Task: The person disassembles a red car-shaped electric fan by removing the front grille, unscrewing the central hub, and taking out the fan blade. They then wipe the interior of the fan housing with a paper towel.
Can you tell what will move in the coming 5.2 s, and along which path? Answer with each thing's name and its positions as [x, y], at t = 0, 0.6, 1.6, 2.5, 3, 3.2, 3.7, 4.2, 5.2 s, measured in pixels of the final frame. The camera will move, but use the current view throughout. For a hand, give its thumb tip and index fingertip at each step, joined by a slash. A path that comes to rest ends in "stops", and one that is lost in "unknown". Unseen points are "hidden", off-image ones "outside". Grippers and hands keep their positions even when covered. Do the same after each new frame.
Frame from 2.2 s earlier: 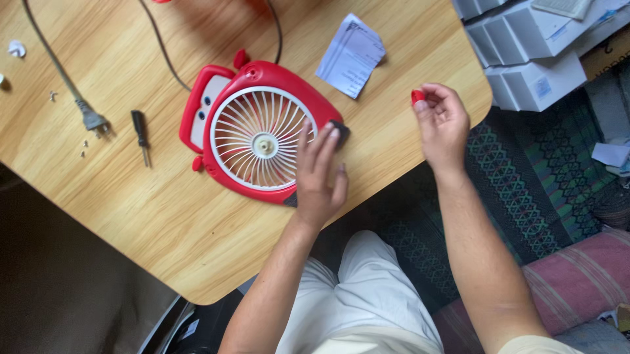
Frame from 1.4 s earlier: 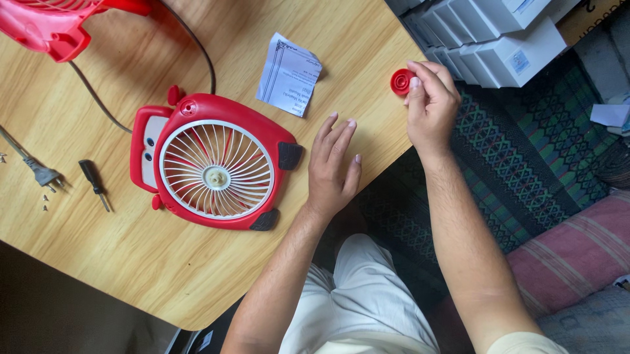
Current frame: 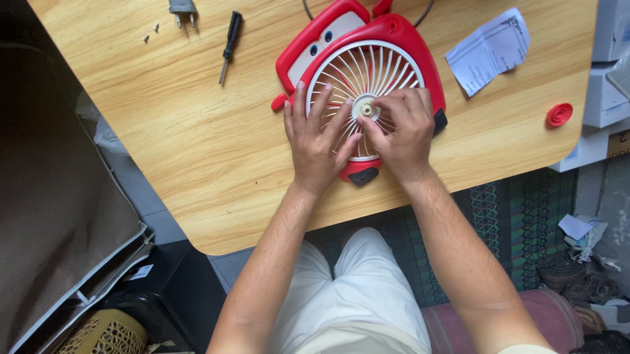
red car-shaped fan front cover with white grille: [361, 94] [347, 93] [346, 99] [357, 99] [357, 99] [356, 100] [353, 95] stops
black-handled screwdriver: [229, 46] [229, 46] [421, 92] [380, 124] [372, 125] stops
left hand: [360, 135]/[352, 102] [341, 132]/[333, 101] [320, 136]/[312, 106] [366, 132]/[361, 108] [366, 130]/[361, 110] [367, 126]/[362, 109] [372, 121]/[372, 108] [370, 117]/[368, 103] [373, 118]/[374, 107]
right hand: [361, 117]/[377, 105] [346, 111]/[354, 95] [410, 94]/[420, 85] [374, 127]/[385, 116] [368, 121]/[370, 114] [366, 120]/[367, 116] [370, 129]/[368, 117] [357, 123]/[367, 111] [362, 129]/[373, 118]

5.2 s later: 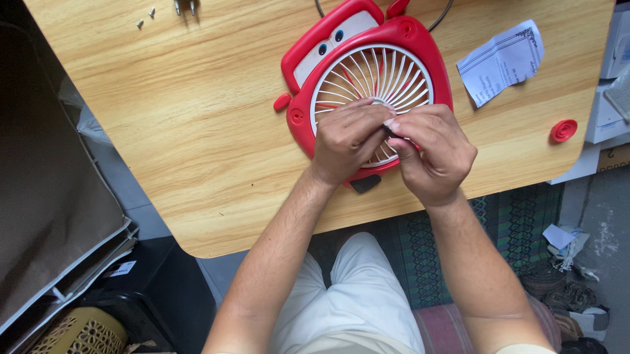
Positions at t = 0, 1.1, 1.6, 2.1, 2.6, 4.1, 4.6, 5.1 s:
black-handled screwdriver: [389, 130] [397, 125] [393, 126] [405, 131] [402, 124] [402, 132] [407, 124] [406, 132]
left hand: [390, 123]/[394, 112] [370, 124]/[375, 100] [394, 129]/[403, 102] [399, 130]/[397, 120] [396, 124]/[401, 108] [395, 128]/[401, 107] [398, 122]/[399, 111] [394, 133]/[404, 112]
right hand: [381, 136]/[395, 125] [382, 129]/[391, 114] [407, 124]/[395, 109] [392, 136]/[408, 124] [395, 128]/[403, 107] [394, 130]/[404, 117] [389, 127]/[409, 108] [394, 127]/[400, 113]

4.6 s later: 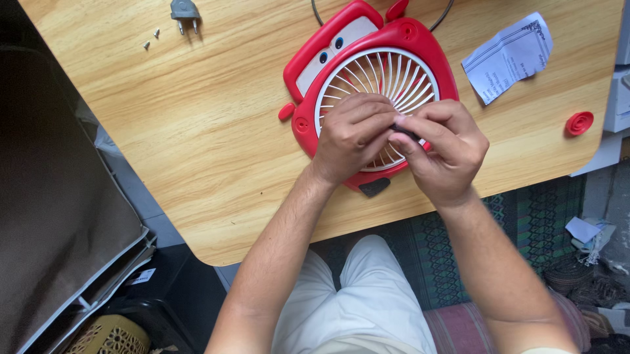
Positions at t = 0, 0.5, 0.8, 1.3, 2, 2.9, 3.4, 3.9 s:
left hand: [396, 128]/[396, 118] [392, 139]/[400, 119] [401, 131]/[397, 116] [398, 130]/[393, 120] [388, 135]/[389, 120] [388, 142]/[389, 126] [389, 135]/[390, 123] [385, 146]/[400, 122]
right hand: [385, 135]/[404, 115] [390, 135]/[394, 121] [402, 134]/[400, 125] [393, 130]/[417, 114] [376, 152]/[382, 133] [382, 148]/[382, 134] [382, 149]/[408, 136] [389, 151]/[387, 139]

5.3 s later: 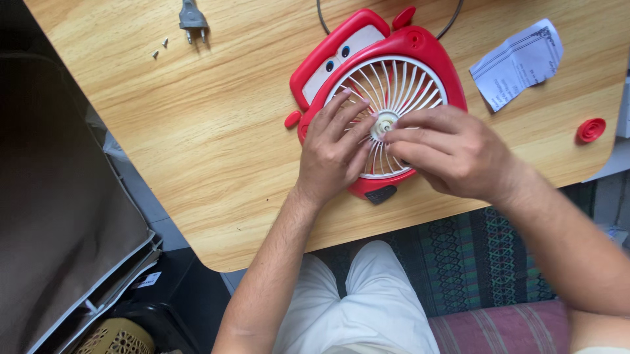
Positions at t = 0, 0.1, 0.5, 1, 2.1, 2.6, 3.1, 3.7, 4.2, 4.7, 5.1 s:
red car-shaped fan front cover with white grille: [382, 108] [379, 107] [384, 107] [385, 106] [386, 108] [388, 109] [392, 108] [392, 108] [391, 117] [389, 137] [425, 198]
black-handled screwdriver: hidden [393, 134] [467, 135] [399, 133] [471, 138] [422, 139] [416, 147] [434, 141] [460, 142] [470, 173] [484, 241]
small cream plastic hub piece: [386, 127] [386, 127] [386, 127] [386, 127] [386, 127] [386, 127] [386, 127] [386, 127] [413, 131] [428, 173] [466, 296]
left hand: [368, 142]/[375, 116] [369, 143]/[375, 118] [376, 145]/[372, 101] [385, 156]/[378, 100] [387, 161]/[380, 103] [386, 162]/[377, 105] [365, 152]/[335, 113] [312, 156]/[302, 137] [326, 147]/[352, 124] [366, 210]/[403, 138] outside/[421, 187]
right hand: [406, 150]/[395, 142] [412, 151]/[401, 140] [459, 125]/[455, 118] [380, 132]/[391, 115] [454, 136]/[447, 124] [411, 141]/[425, 131] [400, 143]/[415, 139] [425, 138]/[428, 132] [470, 140]/[464, 136] [479, 182]/[457, 173] [490, 266]/[456, 260]

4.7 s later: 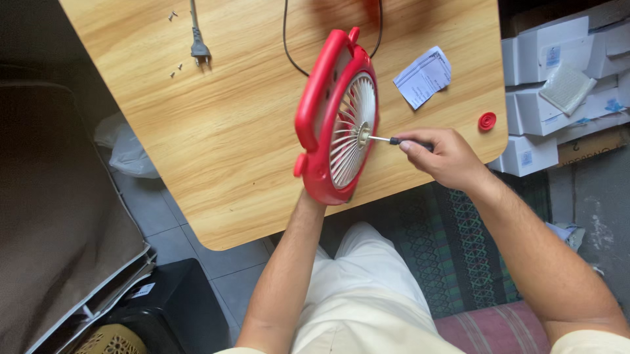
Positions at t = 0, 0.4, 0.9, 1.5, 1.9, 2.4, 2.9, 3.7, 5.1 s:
red car-shaped fan front cover with white grille: [342, 120] [343, 121] [299, 106] [271, 137] [264, 146] [238, 134] [215, 145] [195, 142] [333, 119]
black-handled screwdriver: [399, 142] [387, 155] [355, 201] [340, 196] [340, 177] [291, 176] [239, 174] [240, 206] [467, 155]
small cream plastic hub piece: [364, 135] [360, 159] [331, 143] [309, 216] [291, 243] [252, 217] [200, 229] [143, 317] [460, 143]
left hand: [323, 158]/[351, 120] [302, 236]/[344, 119] [285, 163]/[304, 126] [252, 209]/[307, 160] [209, 231]/[302, 172] [193, 191]/[270, 144] [149, 195]/[221, 138] [163, 208]/[221, 150] [323, 116]/[353, 108]
right hand: [403, 145]/[392, 144] [392, 168]/[378, 177] [363, 211]/[371, 201] [375, 205]/[371, 195] [373, 174]/[362, 175] [312, 174]/[305, 177] [278, 167]/[251, 168] [227, 219]/[196, 195] [447, 144]/[453, 134]

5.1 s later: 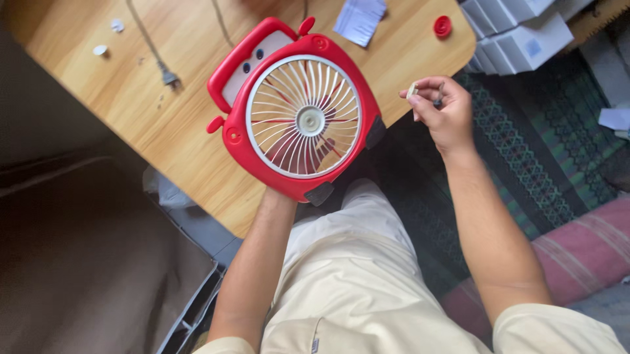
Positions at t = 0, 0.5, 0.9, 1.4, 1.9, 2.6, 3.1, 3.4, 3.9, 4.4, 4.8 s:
red car-shaped fan front cover with white grille: [300, 112] [326, 101] [327, 102] [343, 87] [359, 74] [351, 87] [340, 88] [335, 91] [341, 84] [336, 87] [335, 92]
round red hub cap: [442, 27] [442, 27] [442, 27] [467, 17] [444, 47] [456, 40] [442, 33] [437, 35] [427, 46] stops
black-handled screwdriver: [436, 101] [436, 79] [453, 72] [446, 79] [439, 87] [452, 66] [449, 57] [449, 58] [442, 60] hidden hidden
small cream plastic hub piece: [411, 91] [421, 71] [420, 56] stops
left hand: [286, 113]/[313, 96] [311, 103]/[337, 94] [315, 109]/[337, 101] [331, 88]/[352, 80] [341, 72]/[368, 61] [316, 97]/[332, 83] [293, 104]/[292, 94] [297, 106]/[275, 96] [310, 98]/[281, 86] [301, 105]/[271, 92] [290, 113]/[279, 102]
right hand: [414, 98]/[417, 87] [417, 76]/[429, 67] [437, 63]/[446, 53] [440, 51]/[453, 29] [415, 85]/[431, 65] [429, 68]/[442, 50] [422, 59]/[436, 37] [424, 56]/[437, 36] [423, 62]/[433, 37] [396, 92]/[393, 85] [350, 104]/[348, 87]

